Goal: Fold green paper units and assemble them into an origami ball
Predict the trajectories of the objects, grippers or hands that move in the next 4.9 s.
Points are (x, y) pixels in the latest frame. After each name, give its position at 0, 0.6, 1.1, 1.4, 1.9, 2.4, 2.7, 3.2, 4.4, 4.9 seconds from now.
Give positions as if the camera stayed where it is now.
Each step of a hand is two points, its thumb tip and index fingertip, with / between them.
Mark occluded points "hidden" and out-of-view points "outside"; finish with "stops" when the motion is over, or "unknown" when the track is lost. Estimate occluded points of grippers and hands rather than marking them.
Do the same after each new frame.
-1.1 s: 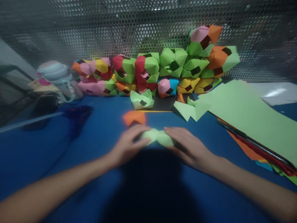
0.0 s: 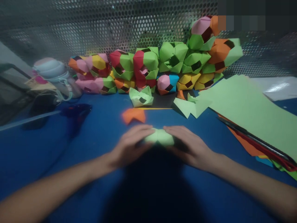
light green folded paper unit: (160, 137) (158, 138) (155, 138) (158, 140) (155, 140) (157, 141) (156, 142) (157, 142) (155, 134) (156, 137)
orange folded paper unit: (133, 115) (133, 115) (136, 115) (139, 119) (140, 119) (139, 121) (139, 120) (146, 117) stops
left hand: (152, 144)/(157, 133) (151, 145)/(154, 129) (127, 122)/(139, 112) (135, 127)/(140, 116) (133, 130)/(143, 116) (133, 133)/(144, 116) (134, 132)/(145, 118) (150, 145)/(155, 121) (144, 134)/(145, 121) (147, 143)/(151, 128)
right hand: (170, 147)/(164, 132) (169, 151)/(161, 133) (176, 148)/(158, 135) (170, 153)/(160, 136) (167, 156)/(154, 136) (165, 156)/(145, 126) (163, 158)/(141, 131) (161, 161)/(148, 127) (167, 145)/(165, 141) (168, 143)/(164, 139)

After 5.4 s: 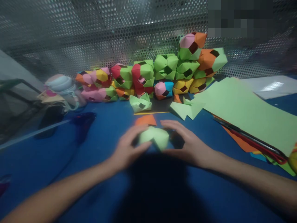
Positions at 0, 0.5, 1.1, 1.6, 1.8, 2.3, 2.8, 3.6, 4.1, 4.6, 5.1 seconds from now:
light green folded paper unit: (154, 136) (157, 138) (159, 137) (160, 137) (159, 139) (161, 147) (159, 148) (169, 138) (175, 141) stops
left hand: (149, 143)/(149, 130) (151, 144)/(152, 133) (151, 142)/(154, 131) (149, 142)/(154, 131) (151, 143)/(154, 134) (154, 154)/(159, 134) (153, 154)/(159, 133) (139, 130)/(151, 118) (141, 136)/(150, 124) (143, 135)/(148, 121) (142, 139)/(149, 122)
right hand: (164, 150)/(159, 127) (166, 150)/(158, 134) (165, 145)/(159, 134) (165, 143)/(158, 133) (165, 145)/(158, 133) (170, 155)/(155, 138) (167, 158)/(154, 144) (176, 148)/(159, 130) (180, 151)/(163, 127) (185, 153)/(164, 130) (185, 155)/(164, 130)

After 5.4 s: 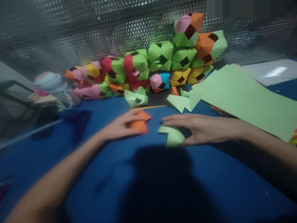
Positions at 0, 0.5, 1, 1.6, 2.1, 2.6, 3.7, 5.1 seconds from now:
light green folded paper unit: (172, 135) (163, 118) (160, 120) (160, 126) (162, 127) (160, 126) stops
left hand: (139, 133)/(145, 120) (134, 130)/(136, 110) (133, 137)/(135, 114) (135, 139)/(138, 116) (137, 135)/(140, 116) (140, 132)/(142, 116) (138, 125)/(142, 115) (135, 124)/(139, 113)
right hand: (180, 146)/(160, 125) (167, 128)/(161, 105) (165, 133)/(159, 110) (165, 138)/(157, 114) (166, 131)/(158, 113) (164, 132)/(157, 113) stops

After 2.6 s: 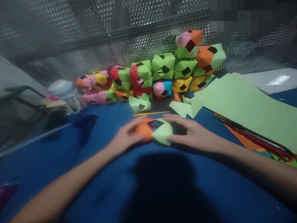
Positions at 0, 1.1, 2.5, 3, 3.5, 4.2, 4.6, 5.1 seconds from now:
light green folded paper unit: (163, 132) (162, 133) (161, 133) (161, 134) (162, 135) (157, 136) (156, 138) (156, 140)
orange folded paper unit: (144, 129) (145, 131) (145, 132) (147, 134) (148, 136) (143, 136) (142, 138) (143, 139)
left hand: (144, 137)/(146, 122) (142, 130)/(146, 120) (139, 129)/(142, 118) (140, 129)/(144, 120) (144, 132)/(146, 120) (142, 133)/(144, 120) (142, 137)/(148, 126) (143, 139)/(148, 127)
right hand: (167, 137)/(160, 119) (167, 137)/(160, 120) (165, 138)/(160, 121) (165, 139)/(159, 122) (164, 142)/(158, 124) (162, 149)/(159, 125) (162, 152)/(158, 129) (161, 155)/(160, 128)

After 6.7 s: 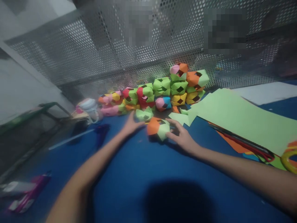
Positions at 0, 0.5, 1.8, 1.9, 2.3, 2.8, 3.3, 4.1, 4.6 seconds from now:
light green folded paper unit: (163, 130) (163, 130) (191, 142) (192, 142) (198, 144) (194, 143) (193, 143) (193, 146) (193, 148)
orange folded paper unit: (153, 127) (152, 127) (178, 139) (179, 139) (184, 140) (182, 141) (182, 141) (182, 144) (182, 144)
light green origami half-ball: (144, 115) (146, 113) (155, 147) (156, 146) (163, 145) (166, 144) (166, 143) (168, 143) (169, 144)
left hand: (146, 122)/(137, 110) (148, 119)/(141, 108) (157, 147)/(161, 142) unknown
right hand: (165, 133)/(166, 120) (165, 133)/(165, 120) (192, 150)/(191, 131) (192, 151)/(191, 131) (193, 149)/(192, 127) (185, 154)/(180, 129) (184, 151)/(180, 131) (185, 155)/(179, 134) (187, 161)/(178, 133)

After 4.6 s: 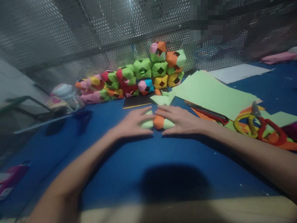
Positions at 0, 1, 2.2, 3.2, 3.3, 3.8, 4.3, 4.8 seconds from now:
light green folded paper unit: (168, 123) (167, 126) (168, 128) (164, 126) (164, 125) (171, 122) (175, 116) (169, 123)
orange folded paper unit: (159, 121) (159, 123) (160, 122) (158, 120) (158, 119) (164, 113) (171, 102) (166, 109)
light green origami half-ball: (146, 121) (146, 123) (146, 123) (145, 124) (145, 123) (145, 122) (141, 118) (138, 120)
left hand: (152, 134)/(155, 117) (151, 132)/(154, 120) (152, 135)/(154, 120) (152, 135)/(155, 121) (151, 135)/(154, 121) (152, 132)/(153, 121) (137, 113)/(144, 105) (130, 115)/(138, 107)
right hand: (163, 134)/(156, 113) (159, 135)/(155, 117) (164, 139)/(158, 115) (158, 136)/(155, 116) (159, 135)/(156, 115) (165, 131)/(163, 109) (168, 119)/(174, 98) (161, 126)/(167, 105)

